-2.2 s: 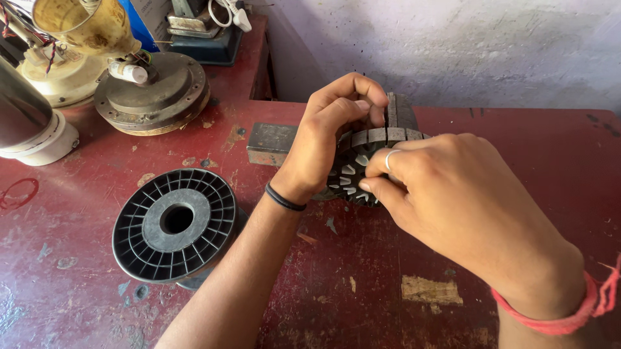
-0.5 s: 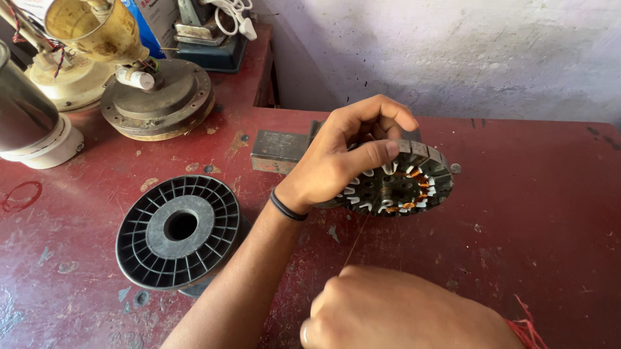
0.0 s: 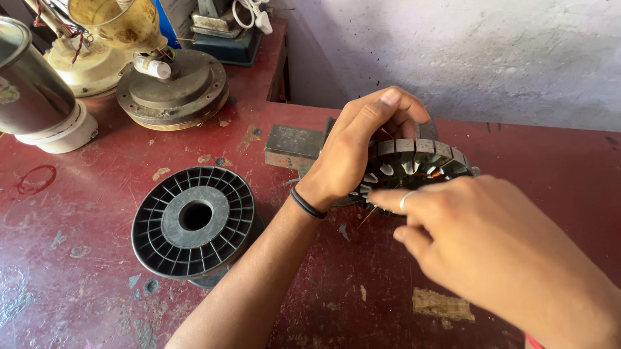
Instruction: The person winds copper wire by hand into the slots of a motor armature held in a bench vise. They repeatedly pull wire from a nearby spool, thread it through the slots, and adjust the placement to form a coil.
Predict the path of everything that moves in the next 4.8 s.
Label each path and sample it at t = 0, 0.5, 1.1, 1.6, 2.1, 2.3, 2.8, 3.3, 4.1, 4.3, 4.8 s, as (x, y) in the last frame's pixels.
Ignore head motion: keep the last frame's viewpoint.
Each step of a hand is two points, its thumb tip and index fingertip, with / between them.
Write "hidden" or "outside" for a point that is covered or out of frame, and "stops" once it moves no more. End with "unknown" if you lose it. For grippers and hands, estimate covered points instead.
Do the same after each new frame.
thin copper wire strand: (370, 214) (411, 278) (459, 187) (463, 154) (438, 214) (438, 216) (440, 209) (470, 159) (438, 213) (447, 190) (422, 196)
left hand: (391, 94)/(423, 120) (412, 151)/(434, 127) (422, 175)/(449, 131) (429, 178)/(452, 143) (421, 180)/(459, 154) (414, 173)/(461, 144) (422, 157)/(446, 132) (432, 174)/(442, 131) (426, 175)/(454, 127) (424, 177)/(463, 127) (426, 174)/(415, 146)
right hand: (403, 233)/(381, 213) (429, 281)/(426, 276) (478, 189)/(480, 186) (491, 166)/(489, 139) (481, 178)/(477, 133) (473, 178)/(473, 128) (478, 169)/(466, 129) (461, 170)/(459, 115) (467, 170)/(493, 123) (457, 152)/(489, 119) (436, 156)/(465, 137)

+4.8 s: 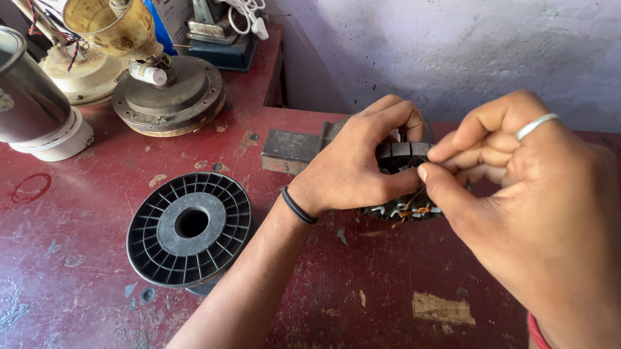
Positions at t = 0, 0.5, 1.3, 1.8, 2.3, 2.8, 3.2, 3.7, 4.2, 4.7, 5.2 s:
black spool of copper wire: (191, 232) (191, 232) (191, 232) (191, 232) (191, 232) (191, 232) (191, 232) (191, 232) (191, 232) (191, 232) (304, 229)
thin copper wire strand: (412, 201) (410, 198) (409, 243) (369, 233) (356, 220) (356, 220) (376, 225) (401, 231) (426, 236) hidden hidden
left hand: (419, 177)/(408, 149) (418, 179)/(418, 147) (397, 189)/(413, 152) (410, 178)/(427, 139) (404, 188)/(429, 126) (413, 199)/(435, 125) (418, 177)/(440, 102) (402, 194)/(370, 164) (408, 295)/(414, 297) (246, 266)/(236, 196) (287, 222)/(259, 171)
right hand: (428, 160)/(456, 141) (423, 175)/(429, 172) (423, 237)/(434, 253) (338, 326)/(362, 332) (441, 188)/(446, 138) (426, 191)/(423, 161) (436, 173)/(426, 145) (429, 152)/(431, 132) (433, 158)/(433, 138) (504, 204)/(522, 181) outside/(338, 261)

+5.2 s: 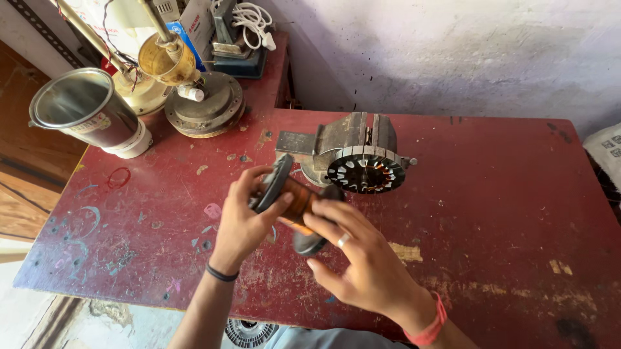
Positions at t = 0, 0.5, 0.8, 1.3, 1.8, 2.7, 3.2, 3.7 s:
black spool of copper wire: (296, 204) (305, 216) (286, 213) (289, 222) (289, 214) (207, 210) (189, 223) (238, 259)
left hand: (289, 200)/(271, 171) (299, 214)/(279, 178) (283, 218)/(262, 180) (289, 217)/(259, 178) (279, 209)/(264, 177) (186, 201)/(170, 180) (194, 224)/(162, 197) (275, 261)/(227, 218)
right hand: (311, 264)/(312, 218) (313, 245)/(342, 200) (316, 230)/(334, 197) (310, 253)/(313, 242) (337, 219)/(326, 192) (373, 250)/(380, 257) (389, 264)/(400, 268) (368, 259)/(376, 237)

